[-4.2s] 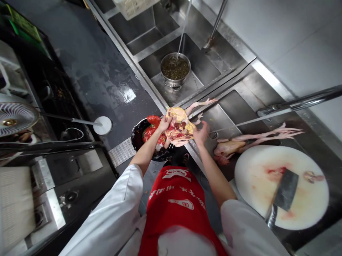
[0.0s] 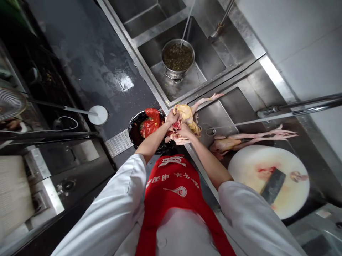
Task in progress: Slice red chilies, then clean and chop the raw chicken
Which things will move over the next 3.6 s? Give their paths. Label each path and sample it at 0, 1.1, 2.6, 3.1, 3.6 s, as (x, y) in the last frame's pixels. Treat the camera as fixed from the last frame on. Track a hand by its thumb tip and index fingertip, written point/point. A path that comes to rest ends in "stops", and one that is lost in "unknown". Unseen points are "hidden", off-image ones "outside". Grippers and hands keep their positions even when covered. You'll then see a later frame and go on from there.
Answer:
right hand: (177, 132)/(176, 131) (178, 129)/(179, 132) (185, 137)/(185, 139) (184, 131)/(186, 131) (184, 133)/(184, 135)

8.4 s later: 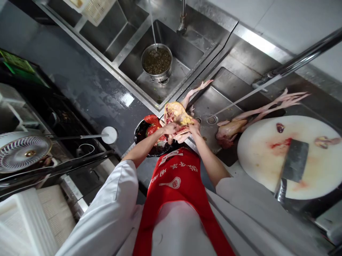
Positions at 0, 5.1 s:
left hand: (181, 129)/(176, 131) (166, 130)/(160, 121)

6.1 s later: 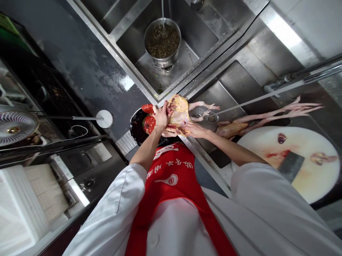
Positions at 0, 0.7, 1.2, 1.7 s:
left hand: (172, 111)/(166, 102) (167, 109)/(165, 103) (166, 113)/(165, 103) (167, 115)/(168, 110)
right hand: (186, 134)/(183, 130) (176, 104)/(180, 98) (175, 104)/(177, 100) (171, 119)/(164, 114)

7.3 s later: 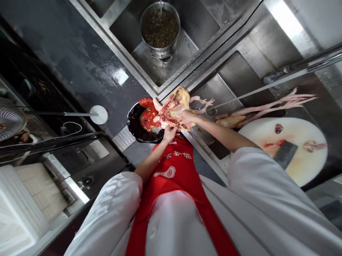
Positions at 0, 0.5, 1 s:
left hand: (179, 124)/(178, 126) (179, 124)/(178, 127) (173, 119)/(173, 123)
right hand: (180, 124)/(185, 122) (185, 125)/(185, 125) (175, 121)/(178, 118)

